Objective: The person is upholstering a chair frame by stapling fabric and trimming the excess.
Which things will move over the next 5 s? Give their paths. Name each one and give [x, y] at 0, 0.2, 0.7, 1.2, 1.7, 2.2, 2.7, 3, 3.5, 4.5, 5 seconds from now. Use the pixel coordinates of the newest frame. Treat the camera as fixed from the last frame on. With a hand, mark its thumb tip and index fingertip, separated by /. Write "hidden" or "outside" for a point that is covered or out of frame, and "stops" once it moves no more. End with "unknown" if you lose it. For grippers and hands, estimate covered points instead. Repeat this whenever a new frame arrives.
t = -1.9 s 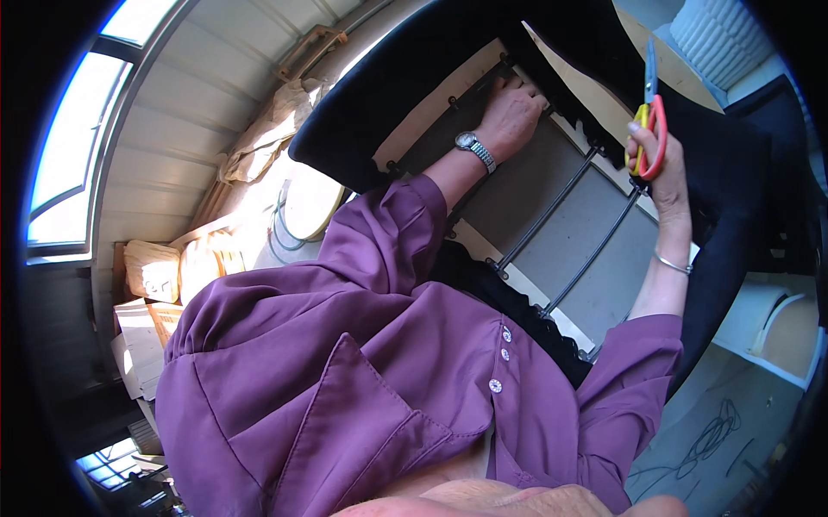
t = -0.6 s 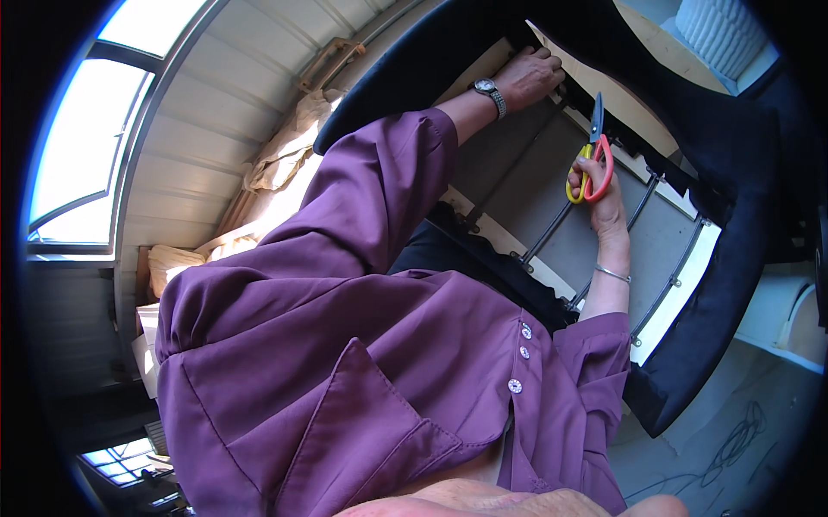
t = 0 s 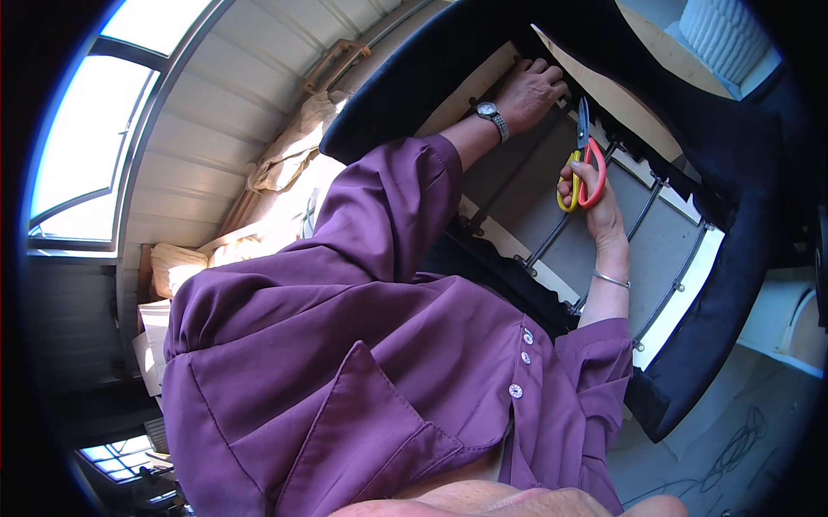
scissors with red and yellow handles: [583, 155] [598, 171] [710, 494] hidden hidden hidden [793, 382] [633, 130] [566, 141] [573, 131] [570, 123]
left hand: [548, 93]/[559, 88] [552, 93]/[565, 88] [564, 147]/[564, 143] [561, 230]/[560, 226] [542, 161]/[538, 158] [538, 69]/[548, 67] [536, 58]/[544, 56] [535, 62]/[543, 63] [545, 64]/[548, 65] [545, 67]/[548, 66] unknown
right hand: [576, 161]/[564, 175] [582, 187]/[571, 200] [699, 478]/[696, 470] [640, 363]/[650, 357] [668, 352]/[676, 343] [709, 388]/[716, 375] [788, 389]/[792, 360] [617, 142]/[620, 156] [558, 154]/[543, 165] [564, 139]/[560, 151] [559, 130]/[557, 139]

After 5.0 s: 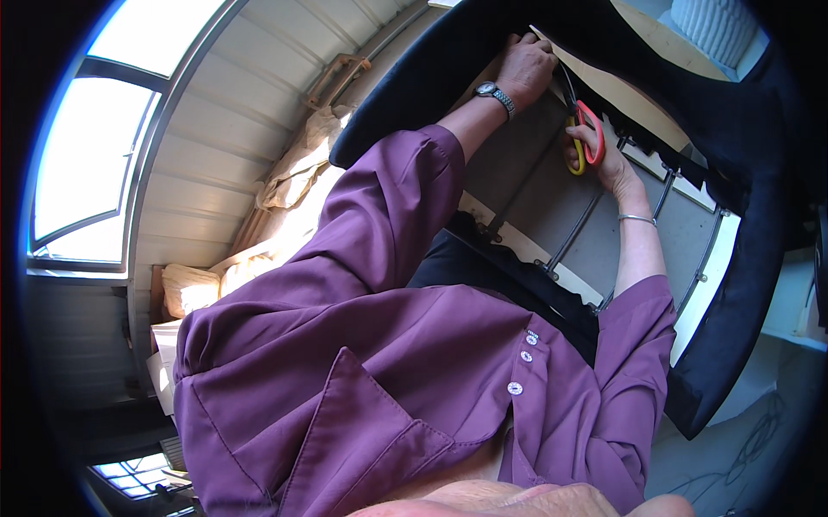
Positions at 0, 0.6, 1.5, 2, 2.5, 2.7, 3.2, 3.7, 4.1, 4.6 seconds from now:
scissors with red and yellow handles: [580, 120] [590, 145] hidden hidden hidden hidden hidden hidden hidden hidden
blue pneumatic staple gun: [397, 237] [397, 237] [397, 237] [397, 237] [397, 237] [407, 235] [425, 232] [393, 243] [266, 194] [466, 91]
right hand: [569, 129]/[568, 138] [575, 162]/[577, 174] [604, 455]/[597, 452] [745, 365]/[738, 341] [749, 328]/[771, 307] [742, 279]/[760, 243] [318, 406]/[302, 378] [539, 105]/[552, 106] [577, 95]/[579, 84] [565, 82]/[567, 82]

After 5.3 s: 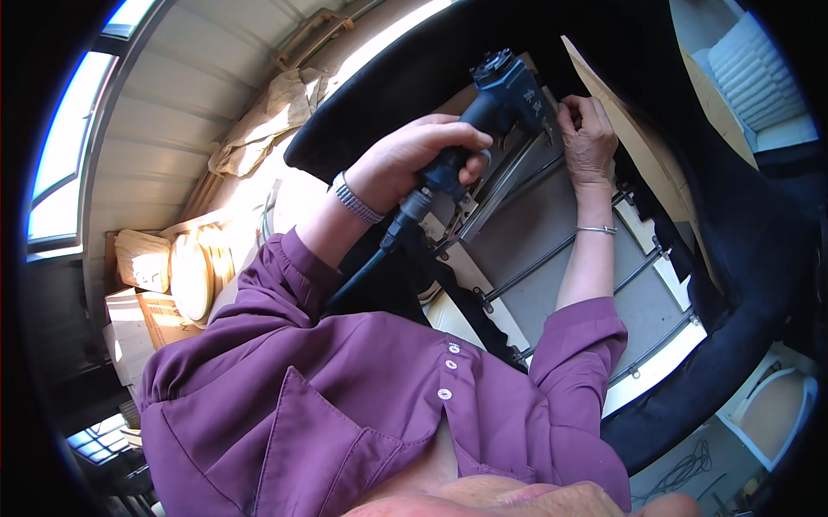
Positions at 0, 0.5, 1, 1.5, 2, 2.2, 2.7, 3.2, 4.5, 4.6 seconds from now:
blue pneumatic staple gun: [489, 133] [476, 168] [482, 170] stops
left hand: [488, 137]/[485, 153] [457, 185]/[428, 169] [569, 84]/[573, 84] [558, 86]/[559, 88] [562, 89]/[565, 89] [562, 93]/[568, 91] [575, 86]/[577, 87] [567, 92]/[576, 92] stops
right hand: [565, 107]/[569, 107] [573, 106]/[575, 105] [579, 103]/[582, 99] [574, 69]/[567, 68] [582, 91]/[583, 87] [584, 93]/[587, 89] [593, 87]/[594, 92] [585, 90]/[590, 86] [578, 107]/[583, 105] [571, 109]/[581, 105]

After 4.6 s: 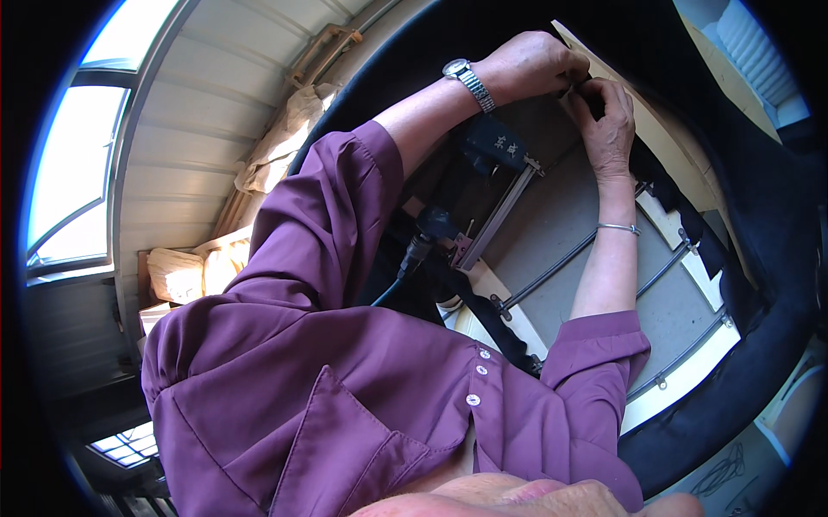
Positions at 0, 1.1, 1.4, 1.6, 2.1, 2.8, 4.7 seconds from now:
blue pneumatic staple gun: [488, 171] [482, 167] [473, 149] [513, 86] [550, 74] [540, 77] [580, 104]
left hand: [567, 82]/[578, 75] [488, 194]/[466, 175] [480, 198]/[470, 152] [523, 136]/[508, 104] [537, 113]/[516, 95] [535, 114]/[513, 101] [557, 139]/[544, 118]
right hand: [576, 95]/[586, 89] [568, 94]/[571, 92] [565, 93]/[570, 93] [568, 93]/[573, 94] [567, 90]/[571, 89] [571, 94]/[582, 89] [600, 80]/[600, 80]

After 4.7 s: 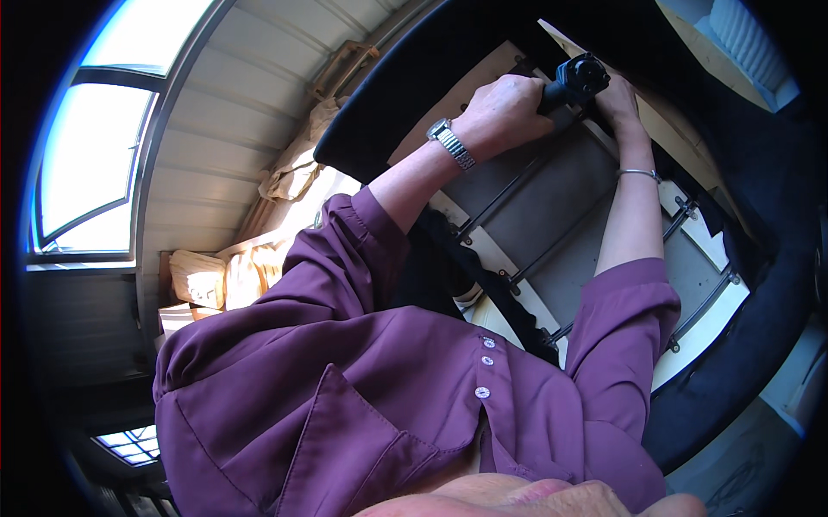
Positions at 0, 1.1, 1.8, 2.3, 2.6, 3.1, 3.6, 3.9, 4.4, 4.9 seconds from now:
blue pneumatic staple gun: [567, 89] [559, 87] [526, 84] [504, 83] [509, 87] [558, 84] [577, 105] stops
left hand: [548, 121]/[536, 104] [542, 117]/[529, 102] [532, 117]/[516, 112] [516, 118]/[505, 114] [521, 121]/[508, 119] [558, 119]/[545, 108] [567, 137]/[553, 124] [564, 138]/[549, 126] stops
right hand: [589, 73]/[591, 73] [588, 117]/[592, 102] [594, 129]/[599, 121] [604, 131]/[608, 124] [606, 129]/[610, 127] [600, 129]/[603, 128] [606, 139]/[603, 130] [629, 91]/[630, 90] [610, 99]/[610, 96] [612, 96]/[610, 99]

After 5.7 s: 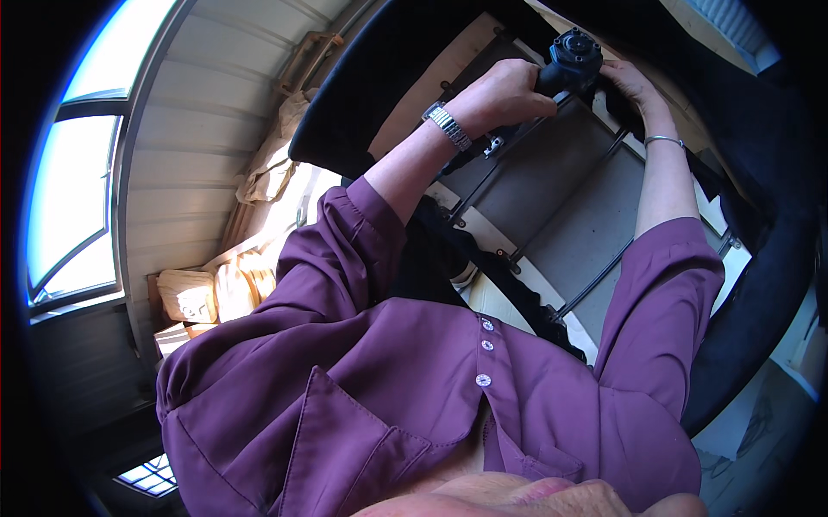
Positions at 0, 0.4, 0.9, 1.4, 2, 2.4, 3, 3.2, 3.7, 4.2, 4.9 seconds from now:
blue pneumatic staple gun: [563, 72] [559, 72] [550, 69] [543, 44] [570, 64] [572, 66] [577, 75] [575, 77] [586, 69] [591, 68] [598, 63]
left hand: [555, 109]/[533, 98] [553, 108]/[533, 98] [546, 104]/[528, 101] [546, 83]/[529, 77] [565, 90]/[542, 85] [567, 95]/[545, 87] [566, 110]/[545, 101] [568, 108]/[544, 104] [586, 107]/[565, 99] [592, 103]/[570, 97] [601, 99]/[576, 90]
right hand: [589, 68]/[583, 69] [587, 66]/[582, 55] [584, 81]/[577, 59] [575, 106]/[560, 78] [567, 117]/[559, 105] [569, 128]/[559, 115] [610, 104]/[623, 90] [622, 99]/[627, 93] [613, 114]/[612, 112] [621, 112]/[621, 106] [621, 111]/[626, 106]

